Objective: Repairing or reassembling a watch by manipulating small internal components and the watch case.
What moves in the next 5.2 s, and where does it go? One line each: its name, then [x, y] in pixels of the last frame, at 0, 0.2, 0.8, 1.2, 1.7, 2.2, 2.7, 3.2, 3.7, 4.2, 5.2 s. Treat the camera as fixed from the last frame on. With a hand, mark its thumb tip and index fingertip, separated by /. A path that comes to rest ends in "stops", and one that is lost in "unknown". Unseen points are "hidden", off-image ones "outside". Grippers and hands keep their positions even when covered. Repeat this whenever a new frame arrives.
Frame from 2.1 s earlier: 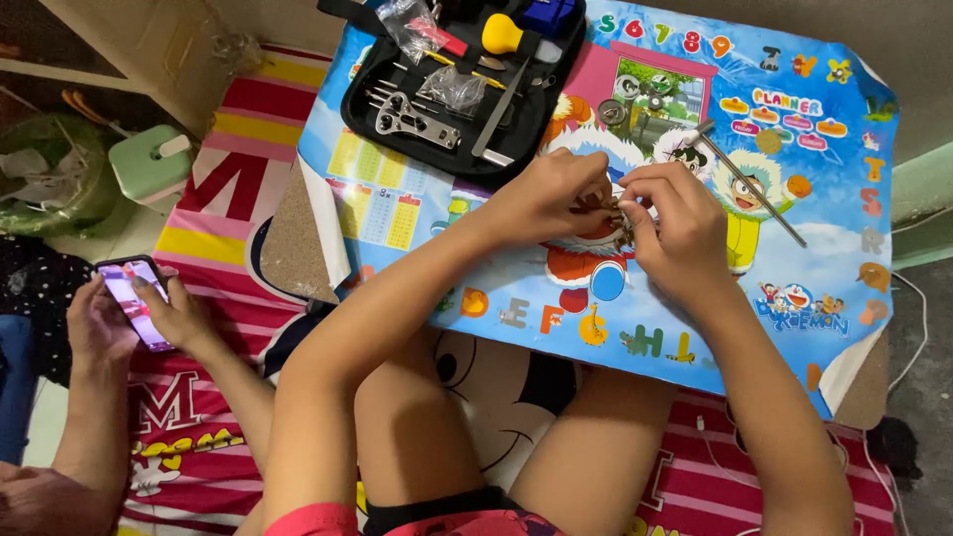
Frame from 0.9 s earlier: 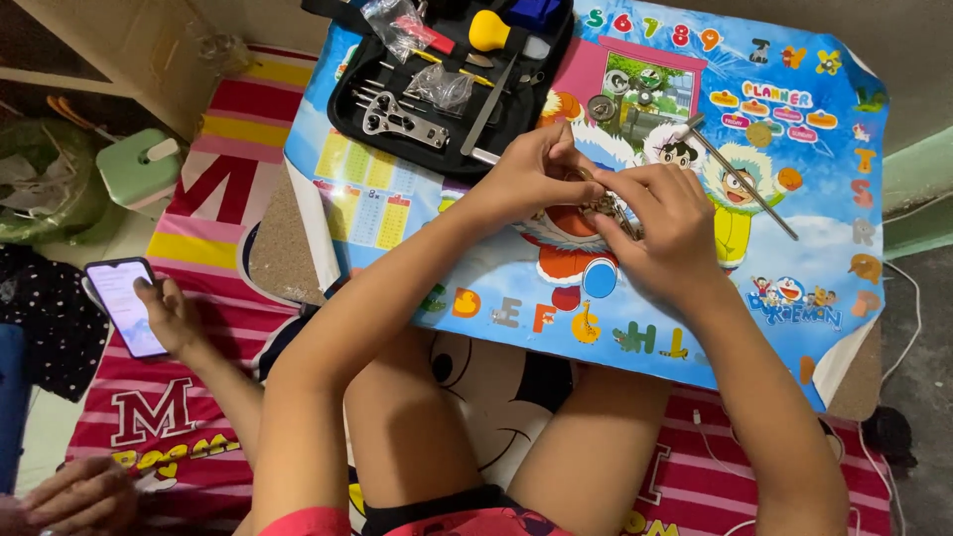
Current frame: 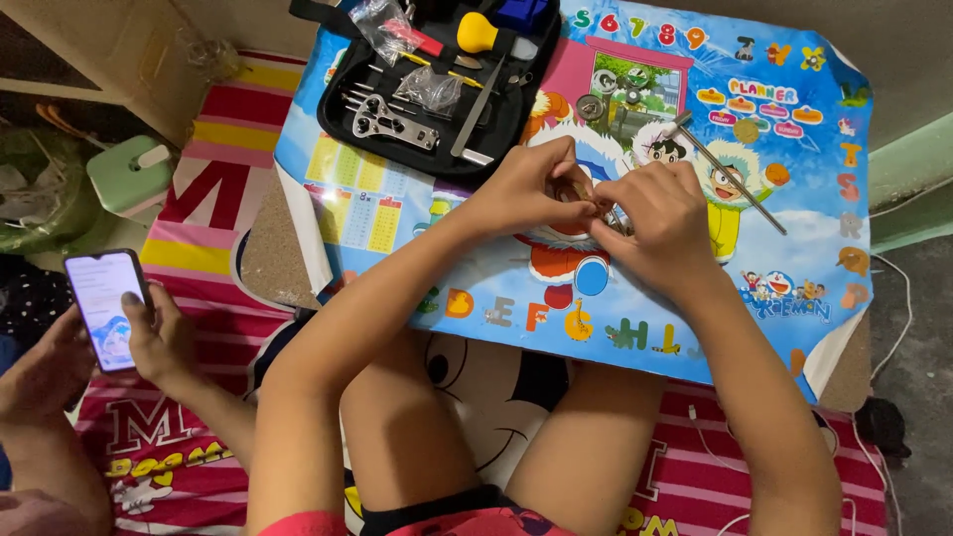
small metal hammer: [731, 174] [743, 187] [695, 191] [677, 233] [682, 213] [644, 219] [648, 216] [642, 225] [645, 232] [633, 232] [628, 233]
gold watch case: [572, 191] [565, 188] [559, 199] [546, 216] [542, 204] [554, 196] [553, 196] [549, 198] [551, 194] [547, 192] [556, 193]
gold metal watch band: [614, 217] [600, 212] [596, 216] [592, 213] [574, 199] [576, 200] [574, 199] [570, 200] [571, 200] [567, 198] [577, 198]
left hand: [594, 208]/[564, 183] [581, 207]/[557, 183] [563, 215]/[546, 193] [548, 250]/[530, 210] [549, 231]/[530, 204] [559, 213]/[543, 197] [561, 212]/[543, 196] [558, 212]/[542, 197] [558, 215]/[534, 192] [558, 212]/[537, 187] [562, 209]/[551, 188]
right hand: [591, 207]/[595, 198] [630, 181]/[652, 138] [678, 180]/[672, 177] [638, 226]/[633, 217] [662, 206]/[658, 206] [633, 218]/[636, 216] [642, 207]/[638, 193] [625, 220]/[617, 207] [651, 229]/[620, 203] [634, 220]/[614, 206] [616, 218]/[610, 207]

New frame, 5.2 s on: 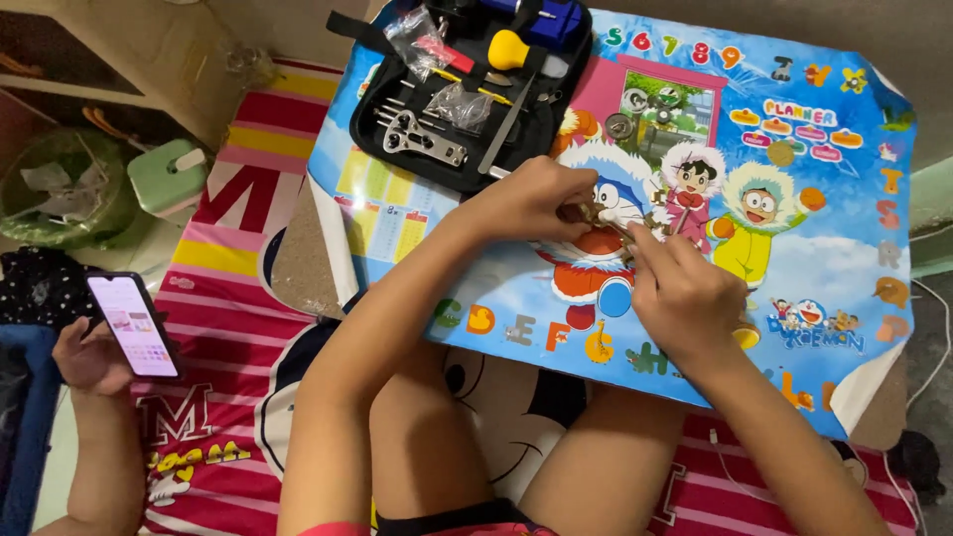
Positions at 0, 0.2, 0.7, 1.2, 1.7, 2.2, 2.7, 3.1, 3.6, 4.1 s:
small metal hammer: [649, 256] [651, 255] [651, 253] [695, 234] [704, 210] stops
gold watch case: [578, 211] [576, 211] [573, 212] [582, 206] [591, 233] [598, 235] [632, 243] [625, 244] [610, 249] [588, 191]
gold metal watch band: [599, 217] [598, 218] [596, 219] [600, 213] [622, 242] [631, 252] [651, 230] [651, 232] [630, 248] [603, 211]
left hand: [583, 227]/[573, 207] [581, 227]/[569, 206] [581, 228]/[564, 208] [596, 205]/[554, 180] [600, 226]/[577, 208] [612, 233]/[593, 215] [606, 211]/[615, 195] [609, 239]/[627, 239] [604, 265]/[617, 252] [597, 207]/[598, 184]
right hand: [638, 240]/[632, 229] [633, 240]/[630, 228] [637, 240]/[632, 225] [672, 229]/[681, 207] [606, 263]/[614, 216] [610, 255]/[623, 233] [659, 230]/[653, 228] [651, 237]/[650, 236] [646, 234]/[638, 234] [644, 235]/[637, 220]

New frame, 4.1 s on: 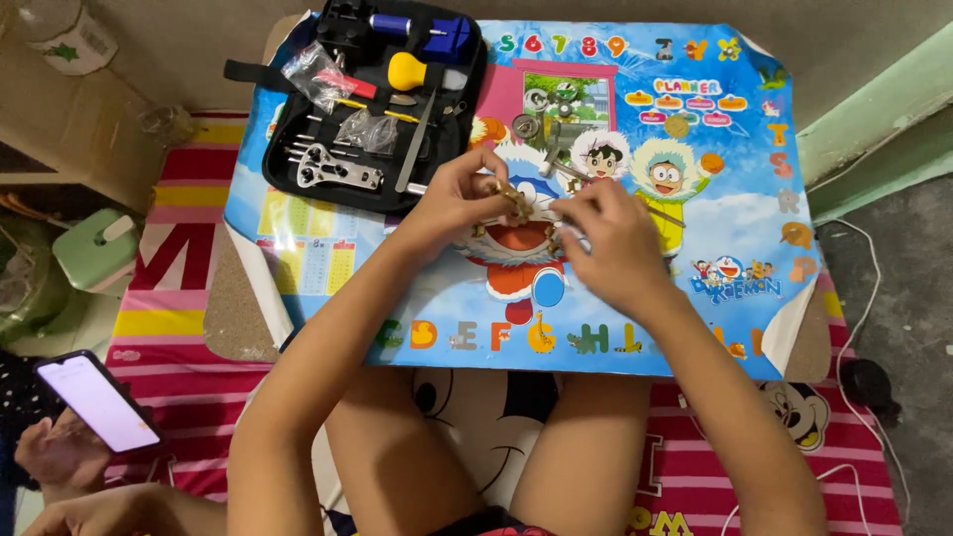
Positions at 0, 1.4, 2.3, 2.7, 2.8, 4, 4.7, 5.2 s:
gold watch case: [503, 194] [522, 211] [519, 221] [519, 220] [519, 220] [508, 205] [516, 215] [509, 209]
gold metal watch band: [521, 210] [548, 214] [543, 230] [544, 230] [544, 230] [540, 215] stops
left hand: [515, 208]/[511, 186] [549, 231]/[547, 203] [541, 244]/[542, 214] [540, 243]/[539, 215] [540, 243]/[537, 216] [532, 222]/[531, 193] [540, 241]/[543, 213] [536, 234]/[541, 206]

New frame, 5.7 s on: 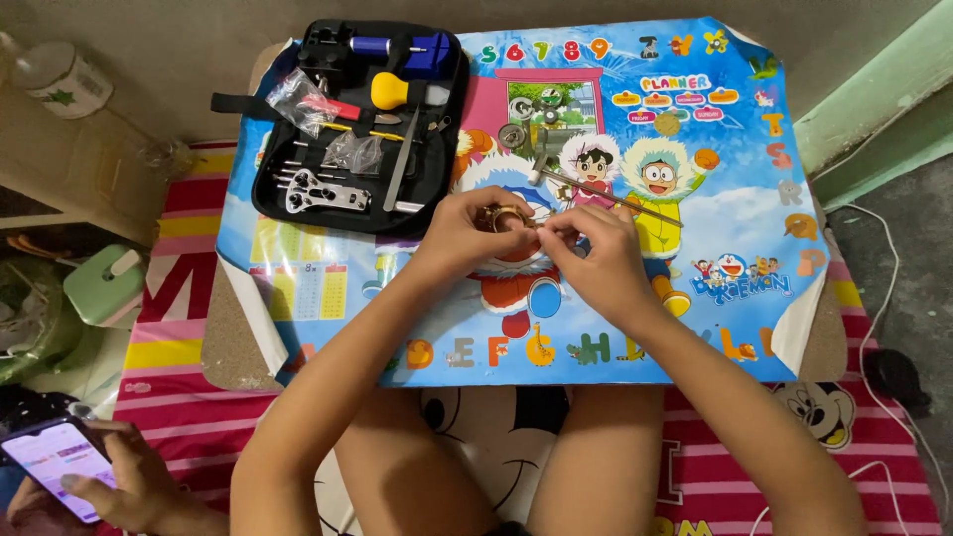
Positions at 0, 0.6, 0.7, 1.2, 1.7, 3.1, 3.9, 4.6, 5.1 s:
gold watch case: [503, 219] [452, 177] [441, 175] [348, 136] [365, 138] [394, 153] [418, 170] [441, 187] [442, 188]
gold metal watch band: [532, 225] [504, 219] stops
left hand: [529, 236]/[533, 214] [489, 189]/[481, 164] [490, 180]/[477, 158] [379, 126]/[362, 120] [395, 133]/[384, 123] [427, 153]/[412, 134] [457, 176]/[446, 153] [474, 208]/[469, 180] [472, 205]/[469, 180]
right hand: [539, 230]/[545, 232] [555, 176]/[557, 180] [532, 186]/[534, 182] [561, 107]/[561, 87] [586, 174]/[582, 172] [581, 137]/[586, 135] [595, 122]/[580, 129] [608, 137]/[602, 139] [575, 154]/[581, 155]

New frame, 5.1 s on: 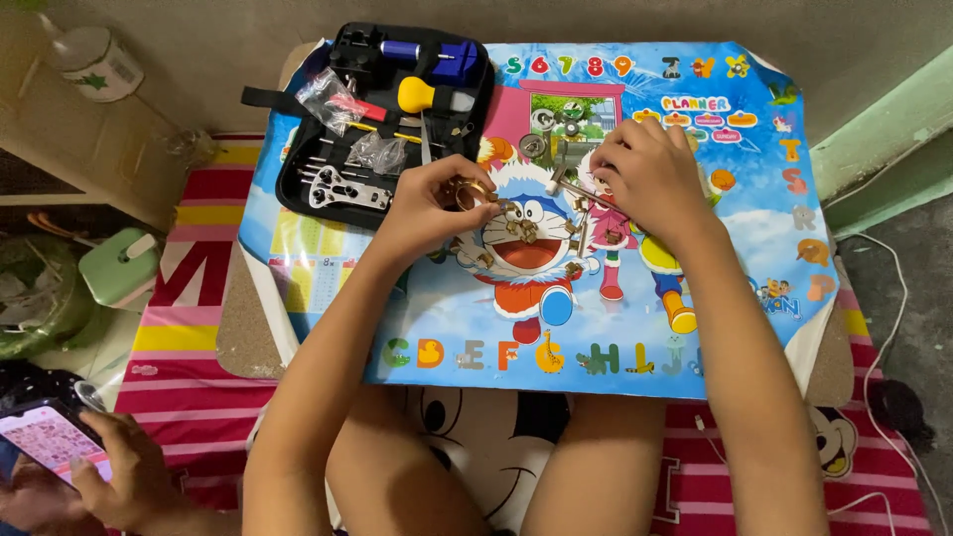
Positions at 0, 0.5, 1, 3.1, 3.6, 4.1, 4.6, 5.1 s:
small metal hammer: [615, 210] [622, 208] [670, 145] hidden hidden hidden [675, 169] [675, 169]
gold watch case: [466, 194] [465, 192] [466, 190] hidden hidden hidden [480, 206] [480, 210]
right hand: [595, 168]/[601, 170] [611, 171]/[619, 169] [654, 145]/[668, 144] unknown

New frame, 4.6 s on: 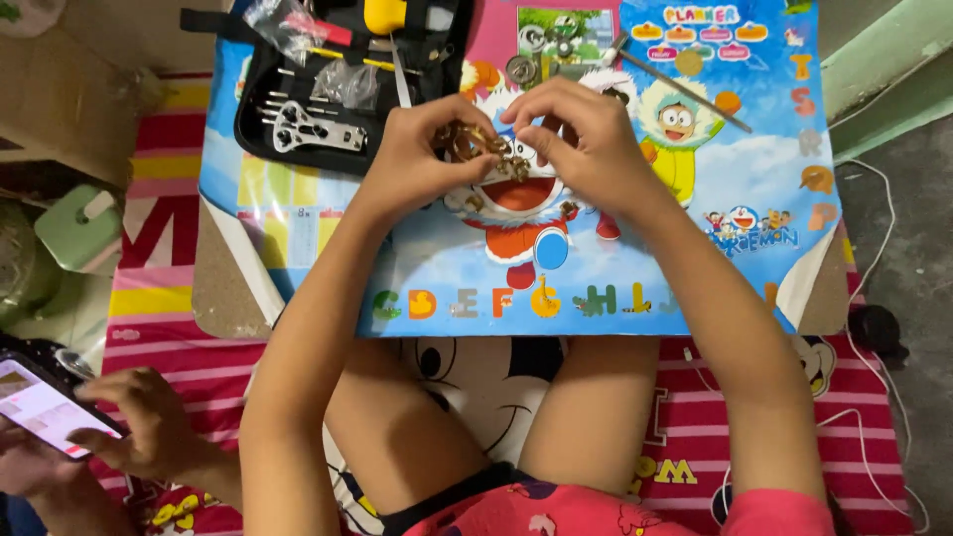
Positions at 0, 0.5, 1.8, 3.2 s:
right hand: [520, 131]/[511, 128] [504, 130]/[507, 142] [504, 131]/[507, 143] [494, 149]/[486, 143]

